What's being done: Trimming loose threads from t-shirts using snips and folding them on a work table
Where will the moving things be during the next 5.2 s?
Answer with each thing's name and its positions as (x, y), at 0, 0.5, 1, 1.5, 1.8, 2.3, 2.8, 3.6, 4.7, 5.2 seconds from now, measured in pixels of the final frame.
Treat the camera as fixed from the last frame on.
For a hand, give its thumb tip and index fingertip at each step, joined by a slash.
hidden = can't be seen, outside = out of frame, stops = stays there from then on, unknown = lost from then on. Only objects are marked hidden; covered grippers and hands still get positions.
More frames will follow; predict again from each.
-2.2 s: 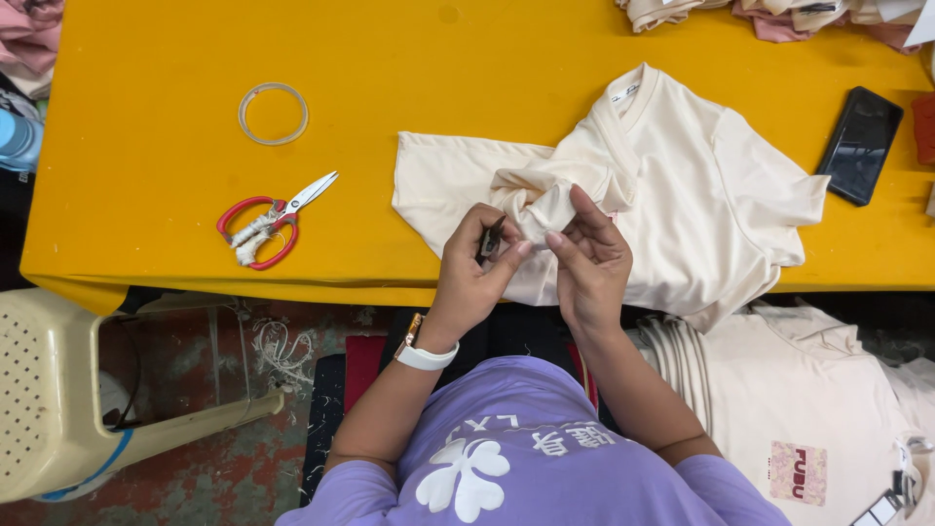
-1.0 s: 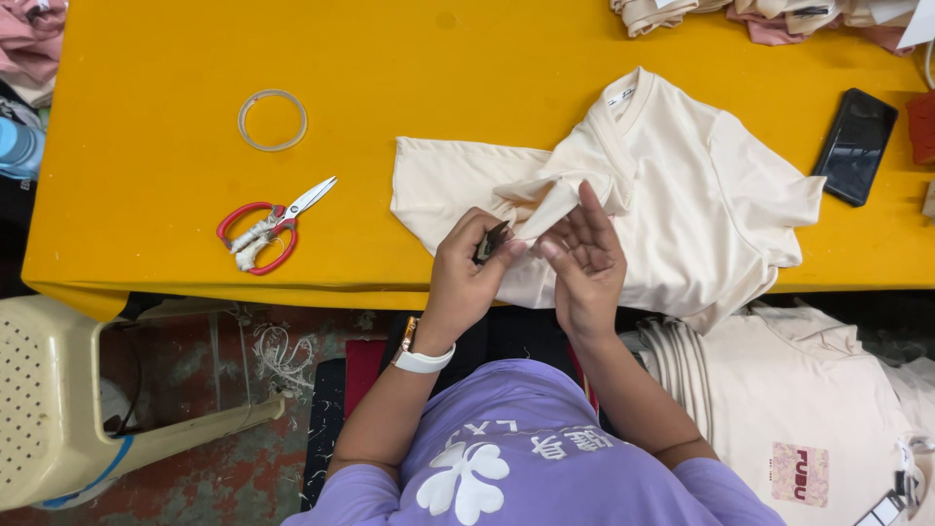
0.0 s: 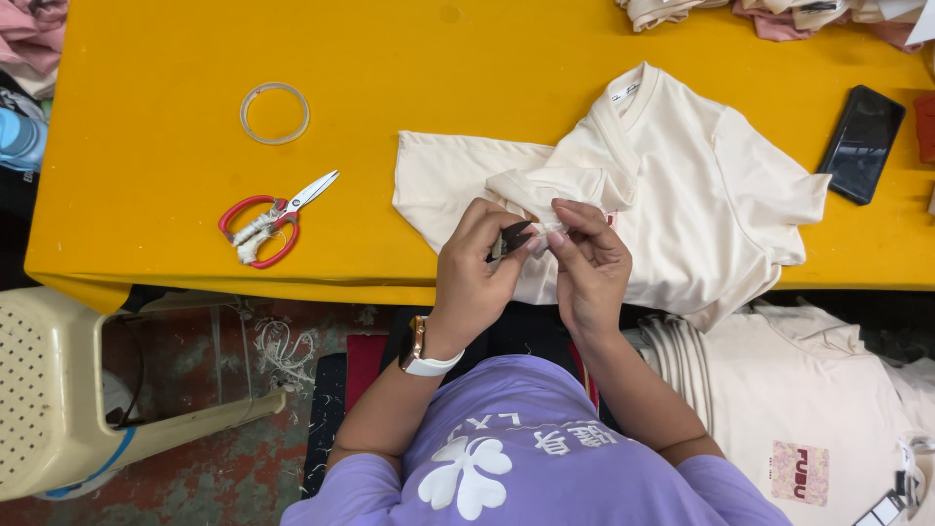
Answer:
cream t-shirt: (643, 202) (645, 203) (645, 203) (645, 203) (646, 203) (648, 205) (643, 202) (643, 203) (607, 199) (635, 225)
small black thread snips: (507, 241) (498, 228) (505, 226) (497, 234) (512, 222) (498, 232) (523, 239) (514, 231) (309, 156) (305, 159)
left hand: (538, 236)/(529, 231) (534, 232)/(525, 225) (532, 223)/(524, 221) (535, 233)/(526, 226) (539, 223)/(532, 224) (534, 224)/(525, 221) (537, 245)/(524, 235) (543, 243)/(528, 220) (320, 163)/(303, 153) (358, 147)/(312, 117)
right hand: (554, 235)/(564, 211) (558, 236)/(565, 219) (554, 240)/(574, 241) (552, 243)/(569, 210) (542, 246)/(568, 209) (547, 246)/(573, 202) (560, 245)/(580, 210) (555, 249)/(577, 212) (733, 282)/(757, 290) outside

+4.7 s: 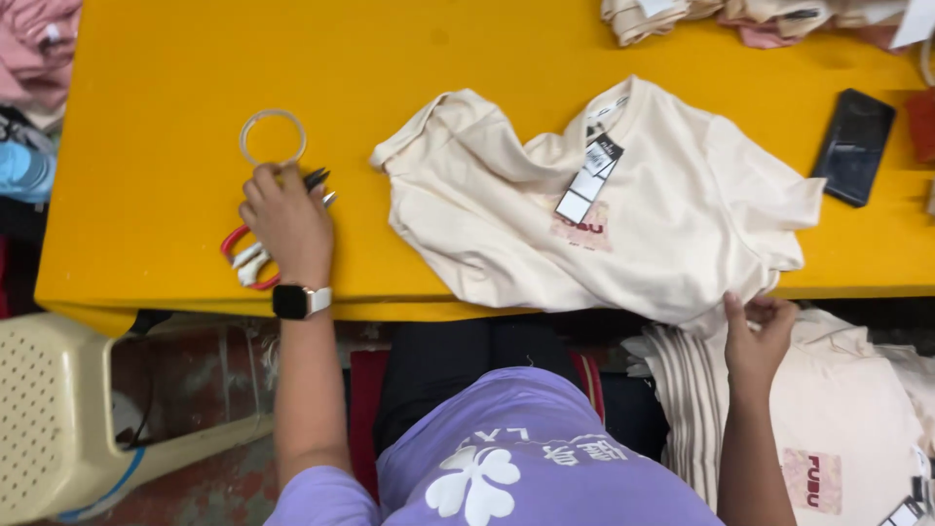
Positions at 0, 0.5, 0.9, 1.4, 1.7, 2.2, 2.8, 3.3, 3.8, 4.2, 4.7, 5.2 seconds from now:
cream t-shirt: (606, 212) (630, 245) (592, 218) (543, 174) (556, 167) (562, 171) (566, 169) (562, 169) stops
small black thread snips: (310, 181) (306, 184) (303, 187) (299, 190) (299, 190) (299, 190) (299, 190) (299, 190) (305, 189) (319, 171) (340, 146) (441, 206)
left hand: (321, 188)/(305, 179) (355, 179)/(310, 151) outside/(172, 27) (489, 267)/(484, 247) (463, 248)/(458, 232) (434, 272)/(452, 261) (443, 254)/(444, 229) (444, 255)/(444, 233) (321, 190)/(300, 174) (331, 170)/(327, 169) (336, 173)/(332, 156) (447, 213)/(438, 214)
right hand: (736, 292)/(760, 300) outside unknown

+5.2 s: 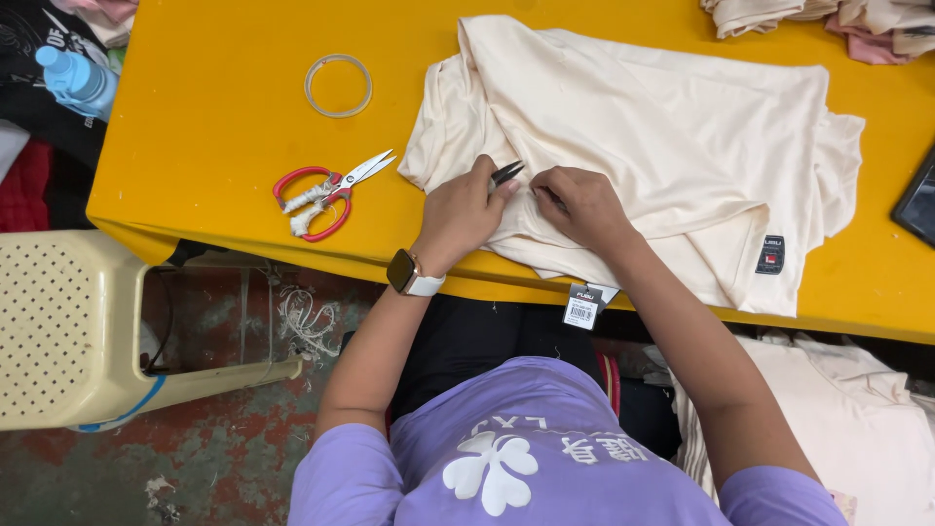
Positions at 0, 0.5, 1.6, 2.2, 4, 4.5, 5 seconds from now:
cream t-shirt: (631, 161) (633, 162) (617, 155) (608, 164) (649, 176) (646, 184) (642, 192)
small black thread snips: (501, 175) (514, 191) (354, 140) stops
left hand: (507, 183)/(494, 184) (513, 199)/(503, 192) (383, 181)/(378, 172) (370, 197)/(354, 187) (375, 211)/(376, 150) (388, 234)/(415, 174) (458, 246)/(434, 200)
right hand: (535, 190)/(537, 183) (537, 185)/(537, 178) (686, 244)/(725, 218) (793, 304)/(790, 296) outside unknown

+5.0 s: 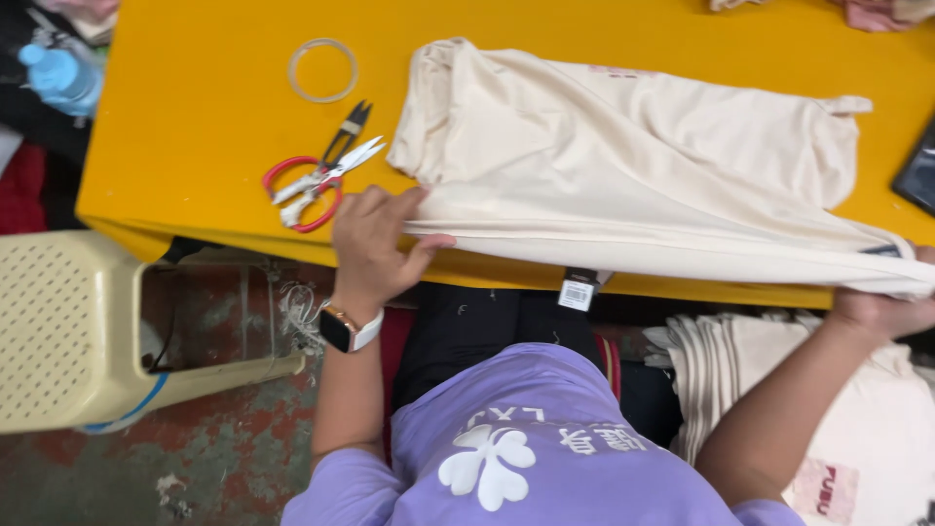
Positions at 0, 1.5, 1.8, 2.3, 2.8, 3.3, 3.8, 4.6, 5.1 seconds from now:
cream t-shirt: (636, 175) (620, 142) (620, 135) (620, 141) (612, 141) (614, 144) (616, 144) (618, 145) (628, 137)
red-handled scissors: (323, 181) (326, 178) (327, 182) (305, 212) (580, 281) (590, 281) (577, 248) (626, 242) (625, 216)
left hand: (450, 236)/(424, 190) (323, 183)/(295, 159) (316, 201)/(295, 188) (321, 240)/(312, 214) (562, 312)/(568, 279) (570, 313)/(578, 285) (594, 277)/(597, 249) (617, 259)/(621, 238) (620, 248)/(627, 220)
right hand: outside/(924, 295) (650, 261)/(703, 192) (640, 257)/(693, 187) (643, 250)/(661, 223) (641, 265)/(672, 230) (638, 265)/(672, 231) (639, 262)/(665, 229) (624, 268)/(647, 239) (629, 265)/(654, 233)

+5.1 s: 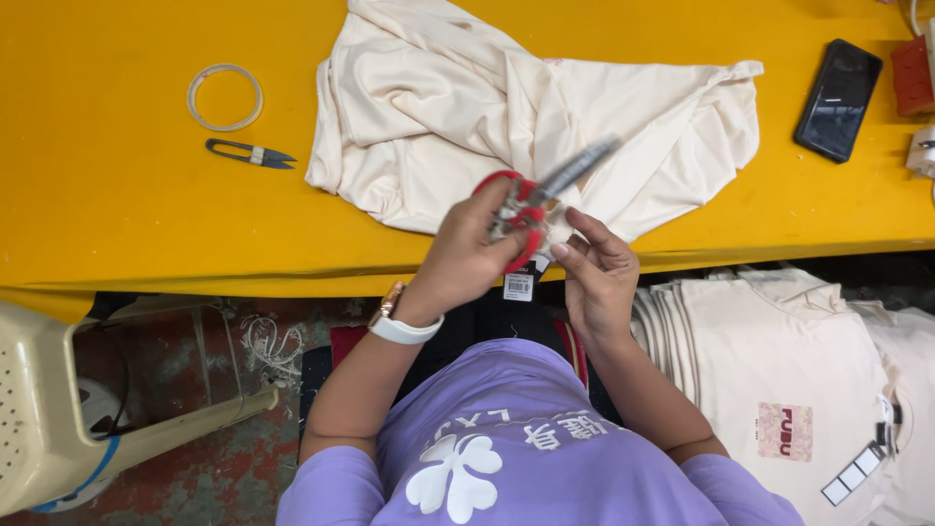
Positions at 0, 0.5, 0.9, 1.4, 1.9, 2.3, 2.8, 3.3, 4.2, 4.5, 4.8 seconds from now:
red-handled scissors: (529, 203) (498, 210) (495, 269) (490, 218) (505, 207) (509, 202) (488, 210) (472, 217) (514, 275) (499, 257) (511, 214)
left hand: (533, 235)/(533, 207) (511, 242)/(498, 218) (478, 301)/(482, 266) (521, 248)/(506, 219) (537, 237)/(522, 210) (537, 234)/(518, 205) (530, 230)/(508, 214) (497, 240)/(483, 217) (496, 308)/(501, 278) (505, 285)/(503, 252) (532, 240)/(523, 213)

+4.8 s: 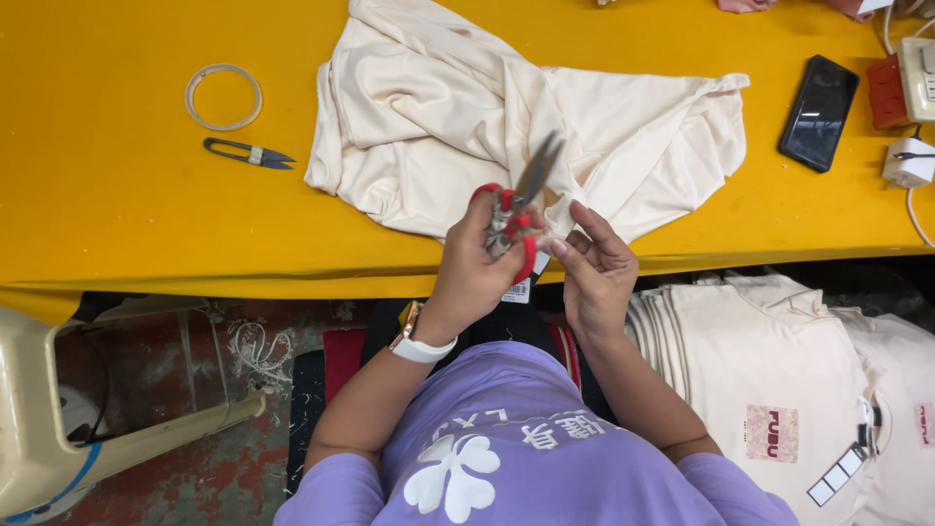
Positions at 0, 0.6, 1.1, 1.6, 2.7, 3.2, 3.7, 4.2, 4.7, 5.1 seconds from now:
red-handled scissors: (516, 213) (534, 221) (483, 216) (521, 222) (523, 237) (532, 239) (487, 249) (489, 220) (499, 220) (502, 227)
left hand: (536, 240)/(528, 212) (542, 242)/(536, 222) (518, 240)/(503, 217) (524, 243)/(520, 221) (520, 254)/(522, 227) (527, 254)/(521, 230) (497, 265)/(485, 252) (511, 243)/(497, 222) (514, 243)/(503, 220) (516, 253)/(508, 226)
right hand: (553, 247)/(578, 206) (555, 245)/(569, 215) (555, 238)/(576, 192) (555, 241)/(581, 193) (546, 253)/(572, 207) (540, 257)/(574, 206) (543, 249)/(580, 194) (539, 249)/(579, 198) (541, 248)/(571, 204) (546, 253)/(552, 228)

